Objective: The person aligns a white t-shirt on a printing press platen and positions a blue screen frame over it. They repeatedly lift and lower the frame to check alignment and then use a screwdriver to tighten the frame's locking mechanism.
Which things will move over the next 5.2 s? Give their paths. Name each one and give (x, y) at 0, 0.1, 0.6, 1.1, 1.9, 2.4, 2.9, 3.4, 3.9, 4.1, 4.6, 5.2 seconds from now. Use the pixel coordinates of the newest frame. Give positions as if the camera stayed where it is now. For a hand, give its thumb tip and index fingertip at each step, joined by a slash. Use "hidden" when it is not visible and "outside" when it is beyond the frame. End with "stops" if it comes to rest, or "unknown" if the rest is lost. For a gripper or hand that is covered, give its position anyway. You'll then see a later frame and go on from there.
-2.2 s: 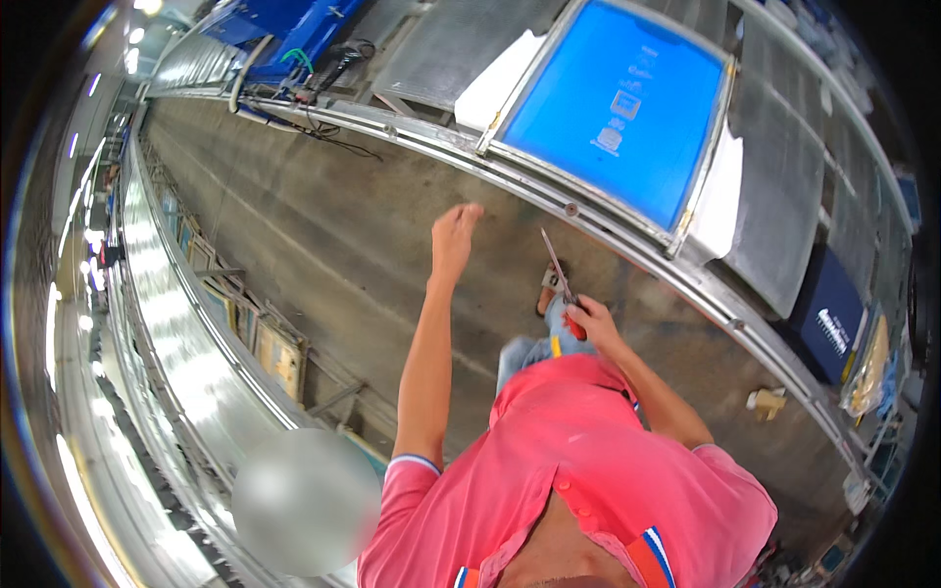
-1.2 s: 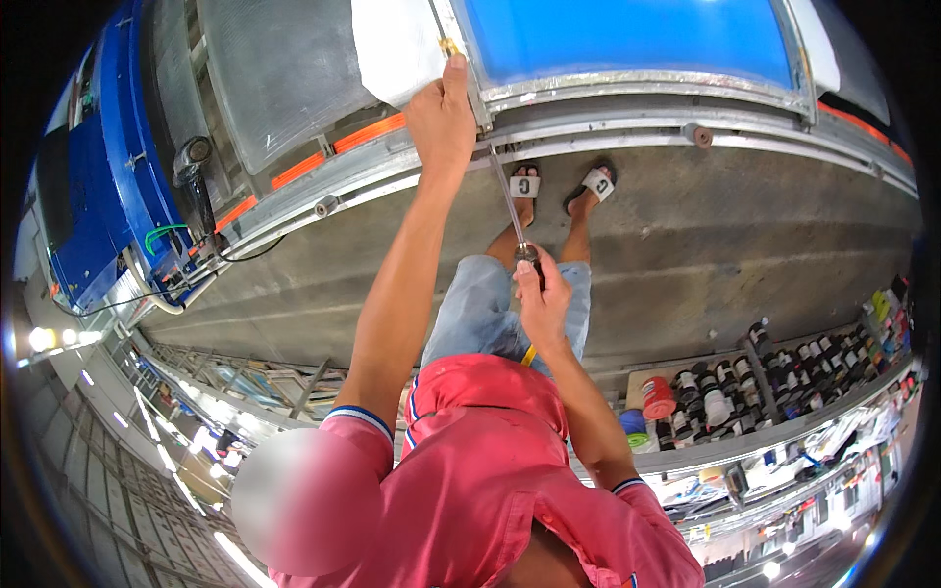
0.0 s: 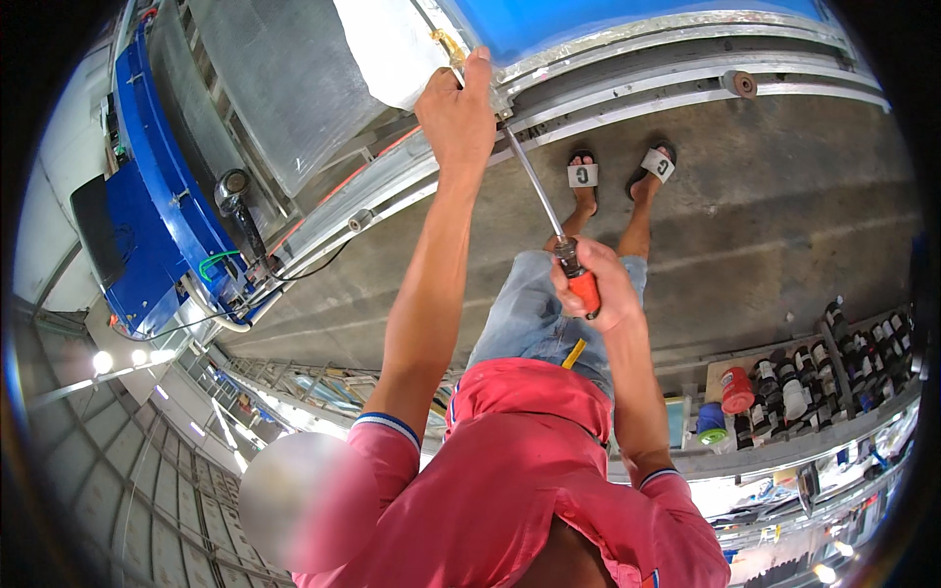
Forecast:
red-handled screwdriver: (560, 237) (558, 232) (541, 228) (579, 274) (828, 172) (830, 167) (828, 172) (840, 177) (833, 178) (847, 179) (826, 188) (822, 185)
blue screen printing frame: (617, 9) (621, 6) (563, 11) outside hidden hidden hidden hidden hidden hidden hidden hidden
left hand: (481, 54)/(462, 106) (479, 51)/(461, 105) (469, 55)/(462, 105) (462, 72)/(454, 110) (819, 94)/(812, 40) (822, 94)/(815, 37) (825, 97)/(823, 46) (825, 96)/(821, 42) (823, 96)/(827, 49) (829, 100)/(831, 49) unknown
right hand: (581, 238)/(561, 258) (584, 231)/(559, 260) (547, 260)/(555, 234) (608, 291)/(579, 274) (833, 209)/(837, 200) (834, 208)/(844, 199) (832, 210)/(842, 207) (841, 230)/(857, 203) (853, 213)/(833, 195) (862, 237)/(853, 208) (825, 240)/(850, 219) (840, 231)/(824, 213)

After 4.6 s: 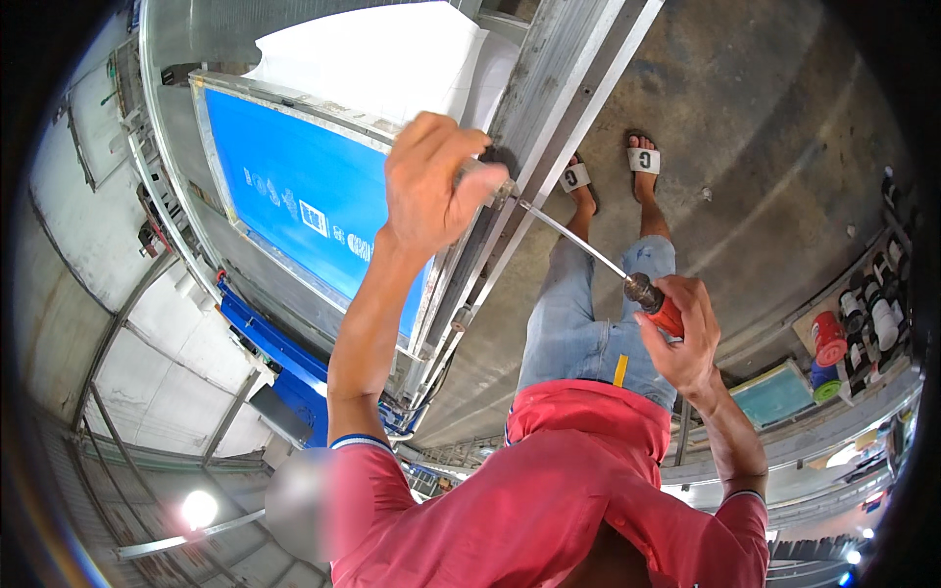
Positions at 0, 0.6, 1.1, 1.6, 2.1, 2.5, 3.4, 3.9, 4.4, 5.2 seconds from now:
red-handled screwdriver: (616, 270) (614, 266) (613, 262) (632, 274) (453, 74) (354, 46) (385, 57) (389, 54) (383, 61) (372, 79)
left hand: (511, 167)/(486, 143) (486, 116)/(471, 157) (479, 116)/(463, 156) (496, 123)/(467, 150) (348, 274)/(333, 286) (357, 282)/(351, 279) (371, 287)/(346, 286) (377, 293)/(350, 287) (378, 294)/(352, 288) (365, 291)/(339, 293)
right hand: (646, 313)/(662, 277) (658, 297)/(641, 281) (643, 301)/(648, 272) (678, 293)/(642, 286) (438, 111)/(442, 73) (362, 75)/(369, 46) (389, 79)/(375, 47) (398, 75)/(380, 45) (394, 81)/(374, 49) (380, 92)/(345, 53)

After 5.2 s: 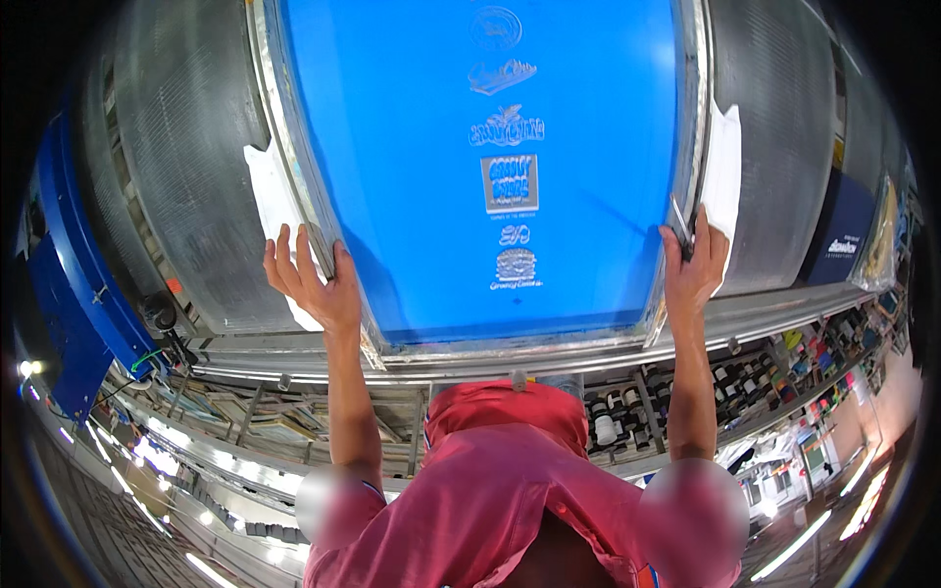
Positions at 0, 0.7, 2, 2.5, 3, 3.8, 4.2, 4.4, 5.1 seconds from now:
red-handled screwdriver: (684, 240) (625, 410) (409, 372) (426, 377) (422, 381) (604, 372) stops
blue screen printing frame: (500, 125) (510, 199) (503, 262) (494, 201) (518, 202) (625, 283) (674, 321) (678, 327) (679, 329)
left hand: (333, 243)/(305, 224) (348, 332)/(351, 335) (385, 300)/(373, 307) (403, 297)/(389, 293) (409, 302)/(392, 287) (612, 348)/(651, 313) (606, 351)/(631, 312) stops
right hand: (662, 227)/(701, 207) (604, 416)/(612, 388) (413, 394)/(417, 384) (422, 396)/(430, 379) (434, 386)/(411, 387) (600, 393)/(607, 376) (607, 395)/(616, 380) (605, 394)/(615, 380) (595, 389)/(616, 384)

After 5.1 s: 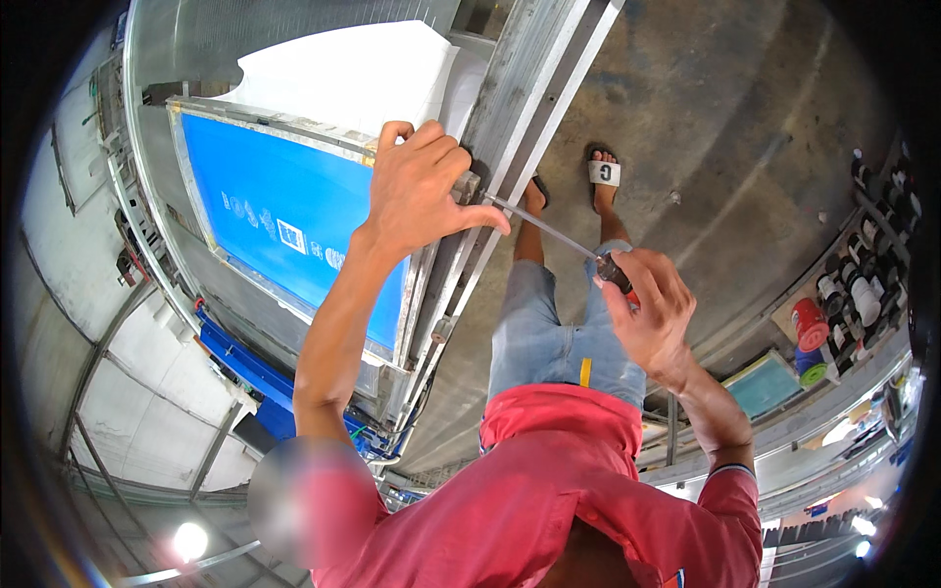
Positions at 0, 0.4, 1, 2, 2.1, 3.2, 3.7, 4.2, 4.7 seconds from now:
red-handled screwdriver: (584, 251) (592, 265) (691, 253) (322, 60) (322, 61) (317, 76) stops
blue screen printing frame: (287, 219) (282, 224) (264, 242) (294, 199) (294, 199) (308, 182) (306, 183) (302, 184) (294, 206)
left hand: (502, 231)/(455, 178) (507, 235)/(460, 185) (530, 221)/(485, 166) (329, 295)/(318, 295) (329, 297)/(319, 296) (342, 312)/(338, 312) (341, 311)/(337, 312) (339, 310)/(329, 311) (329, 305)/(320, 305)
right hand: (608, 281)/(618, 252) (617, 278)/(604, 276) (708, 280)/(675, 250) (327, 84)/(319, 52) (327, 84)/(318, 53) (331, 93)/(316, 66) (326, 94)/(314, 68) (323, 94)/(310, 65) (321, 97)/(302, 58)

